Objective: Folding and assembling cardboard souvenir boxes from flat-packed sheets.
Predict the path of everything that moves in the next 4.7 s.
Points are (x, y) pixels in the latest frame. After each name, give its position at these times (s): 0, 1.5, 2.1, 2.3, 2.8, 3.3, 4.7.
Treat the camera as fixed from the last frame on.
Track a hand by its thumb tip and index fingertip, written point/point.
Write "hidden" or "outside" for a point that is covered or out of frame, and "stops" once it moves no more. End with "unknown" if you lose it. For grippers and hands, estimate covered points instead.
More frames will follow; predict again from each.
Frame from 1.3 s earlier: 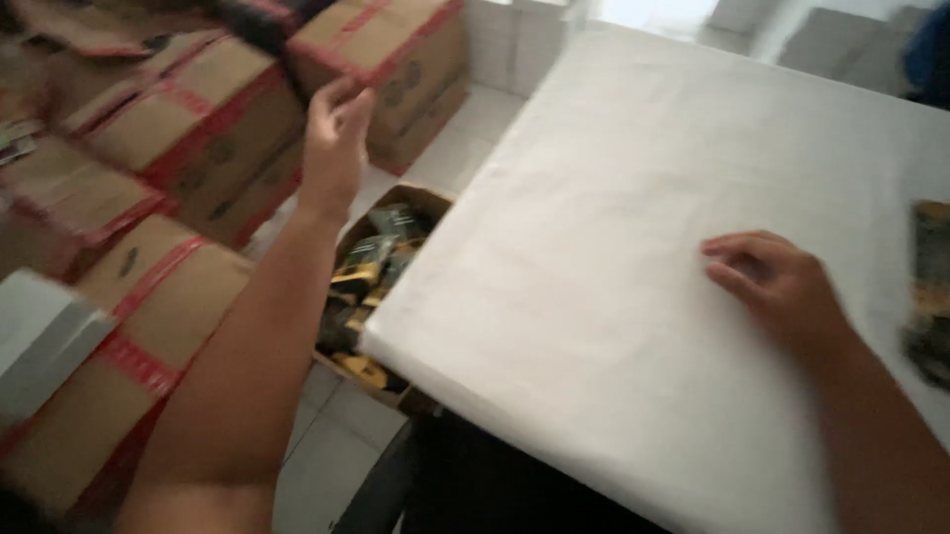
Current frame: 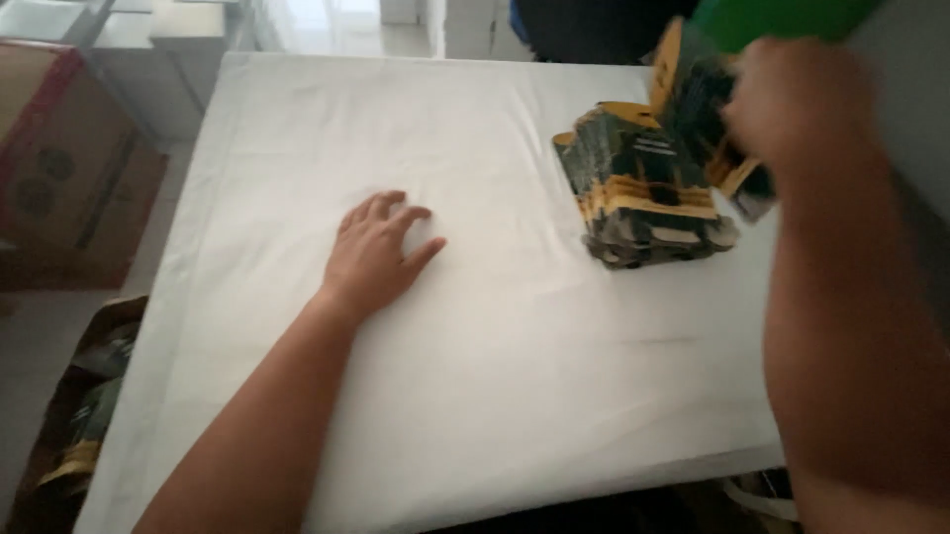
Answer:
green and gold souvenir box: (704, 119) (437, 205) (447, 204) (454, 210) (434, 210) (437, 210) (457, 213)
left hand: (439, 241)/(427, 215) (482, 303)/(380, 141) (455, 261)/(425, 222) (430, 259)/(430, 221) (401, 219)/(401, 201) (453, 260)/(451, 200) (441, 274)/(445, 250)
right hand: (734, 102)/(764, 114) (471, 283)/(450, 189) (484, 230)/(488, 197) (491, 230)/(476, 199) (493, 217)/(479, 195) (471, 267)/(525, 220) (495, 276)/(483, 239)

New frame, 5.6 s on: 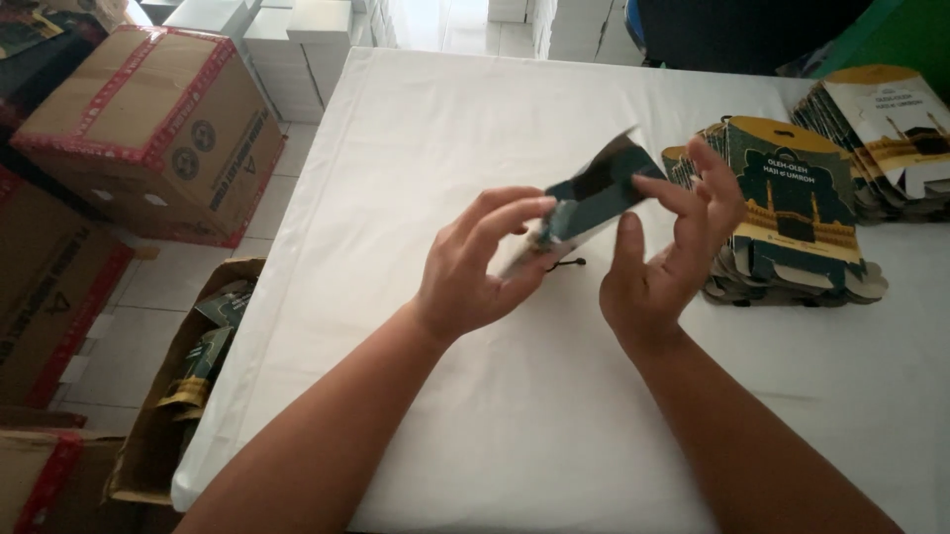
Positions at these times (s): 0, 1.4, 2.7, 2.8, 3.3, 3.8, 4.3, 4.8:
green and gold souvenir box: (582, 208) (555, 211) (568, 194) (573, 204) (573, 205) (569, 199) (560, 196) (546, 206)
left hand: (560, 260)/(548, 198) (546, 273)/(549, 263) (532, 221)/(532, 178) (537, 229)/(550, 188) (556, 249)/(563, 200) (554, 244)/(561, 198) (552, 229)/(558, 194) (543, 236)/(549, 210)
right hand: (632, 211)/(636, 189) (563, 277)/(550, 254) (590, 232)/(599, 209) (564, 229)/(591, 214) (570, 218)/(581, 226) (572, 223)/(581, 245) (607, 220)/(589, 178) (566, 229)/(571, 200)

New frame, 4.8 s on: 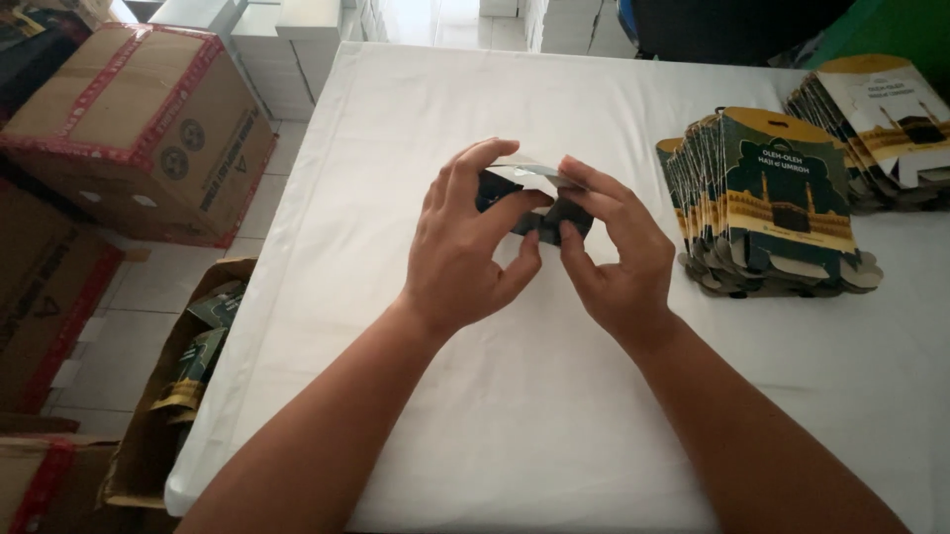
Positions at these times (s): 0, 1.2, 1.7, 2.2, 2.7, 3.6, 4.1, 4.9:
green and gold souvenir box: (537, 200) (531, 182) (541, 177) (528, 189) (567, 235) (560, 214) (557, 193) (556, 223)
left hand: (535, 230)/(541, 204) (530, 210)/(517, 188) (518, 200)/(497, 173) (505, 200)/(461, 173) (583, 320)/(559, 239) (574, 279)/(541, 226) (574, 273)/(552, 187) (556, 280)/(534, 184)
right hand: (557, 222)/(562, 193) (567, 215)/(575, 175) (585, 204)/(598, 164) (537, 242)/(578, 192) (620, 254)/(598, 214) (569, 225)/(603, 168) (551, 260)/(614, 159) (549, 277)/(607, 176)

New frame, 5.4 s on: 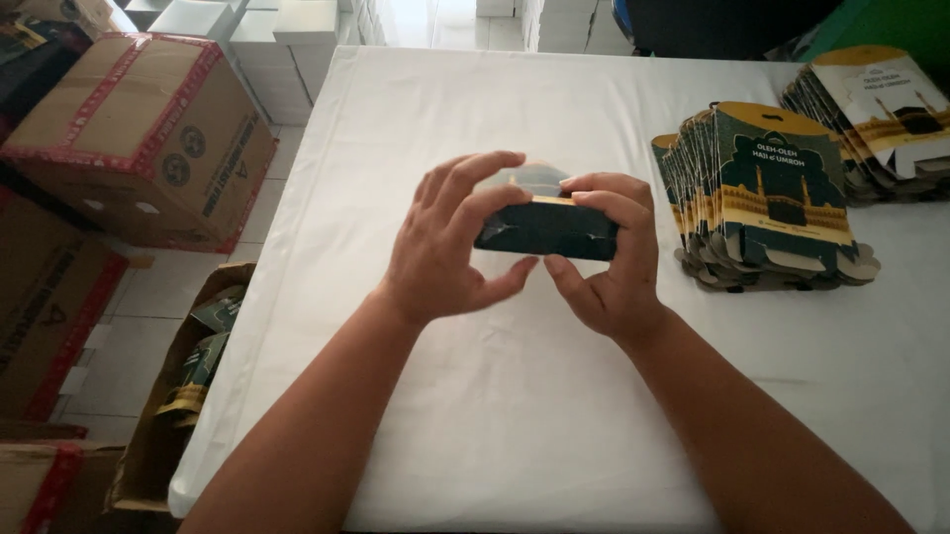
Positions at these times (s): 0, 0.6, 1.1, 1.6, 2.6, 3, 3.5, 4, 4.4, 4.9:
green and gold souvenir box: (546, 220) (544, 139) (526, 198) (524, 212) (518, 212) (515, 211) (525, 230) (525, 226) (526, 223) (532, 179)
left hand: (541, 258)/(533, 191) (462, 161)/(455, 138) (540, 230)/(513, 168) (530, 234)/(510, 145) (475, 188)/(484, 149) (474, 193)/(482, 156) (528, 222)/(496, 223) (510, 202)/(490, 215) (487, 193)/(497, 193) (511, 213)/(477, 158)
right hand: (544, 251)/(585, 201) (564, 210)/(624, 145) (579, 193)/(602, 150) (623, 194)/(618, 173) (571, 222)/(608, 167) (556, 229)/(623, 143) (518, 253)/(548, 216) (581, 221)/(564, 206) (581, 221)/(565, 196) (540, 205)/(554, 189)

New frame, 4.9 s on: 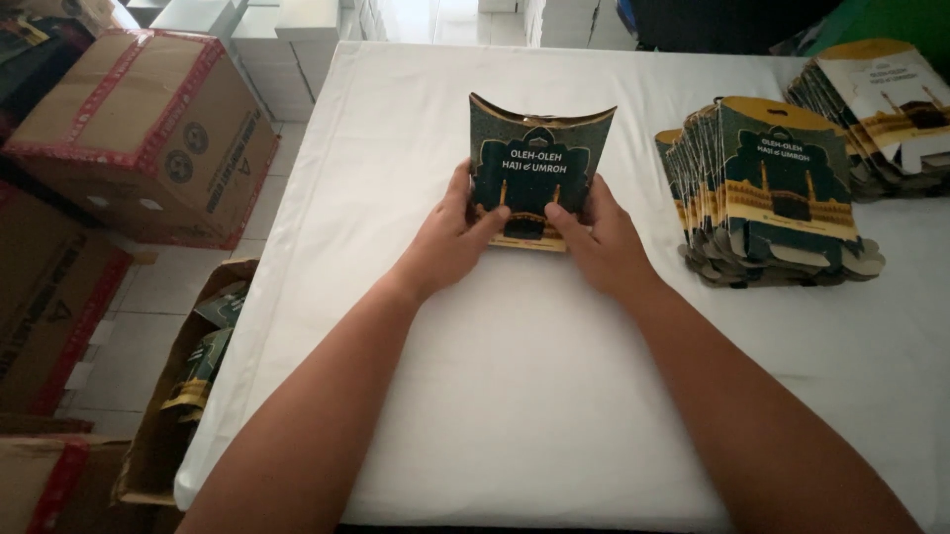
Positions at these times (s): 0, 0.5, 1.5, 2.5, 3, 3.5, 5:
green and gold souvenir box: (536, 175) (542, 175) (477, 284) hidden hidden hidden hidden
green and gold souvenir box: (788, 188) (788, 188) hidden (799, 198) (802, 175) (539, 169) (569, 207)
left hand: (515, 209)/(481, 154) (499, 215)/(449, 133) (506, 177)/(496, 137) (528, 210)/(524, 201) (446, 158)/(517, 174) (501, 190)/(500, 166) (533, 262)/(552, 214)
right hand: (544, 201)/(558, 185) (580, 214)/(579, 204) (898, 277)/(889, 272) (766, 179)/(794, 149) (758, 159)/(761, 132) (620, 177)/(605, 162) (587, 234)/(570, 199)

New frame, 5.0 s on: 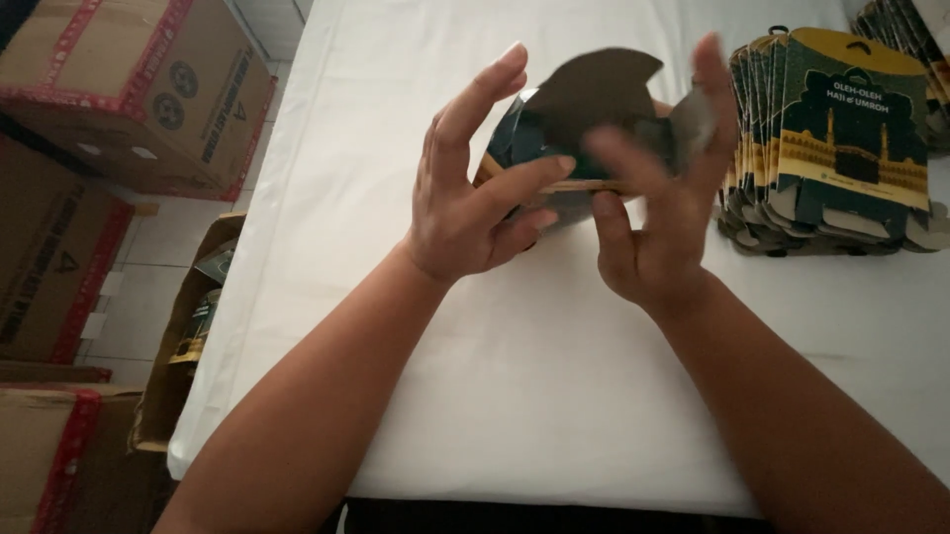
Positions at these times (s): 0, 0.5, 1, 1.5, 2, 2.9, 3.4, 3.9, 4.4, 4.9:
green and gold souvenir box: (594, 141) (568, 147) (563, 150) (574, 151) (580, 147) (605, 148) (574, 127) (578, 111) (589, 124) (587, 131)
left hand: (541, 217)/(567, 158) (505, 139)/(521, 103) (549, 238)/(578, 167) (550, 213)/(562, 157) (553, 226)/(568, 156) (611, 235)/(612, 165) (581, 195)/(555, 165) (590, 196)/(540, 137) (551, 160)/(526, 128) (555, 158)/(567, 135)
right hand: (608, 183)/(590, 139) (647, 193)/(662, 148) (600, 238)/(622, 184) (581, 209)/(588, 164) (553, 261)/(613, 166) (607, 250)/(610, 197) (609, 196)/(606, 178) (594, 224)/(606, 150) (669, 149)/(664, 116) (571, 163)/(578, 152)

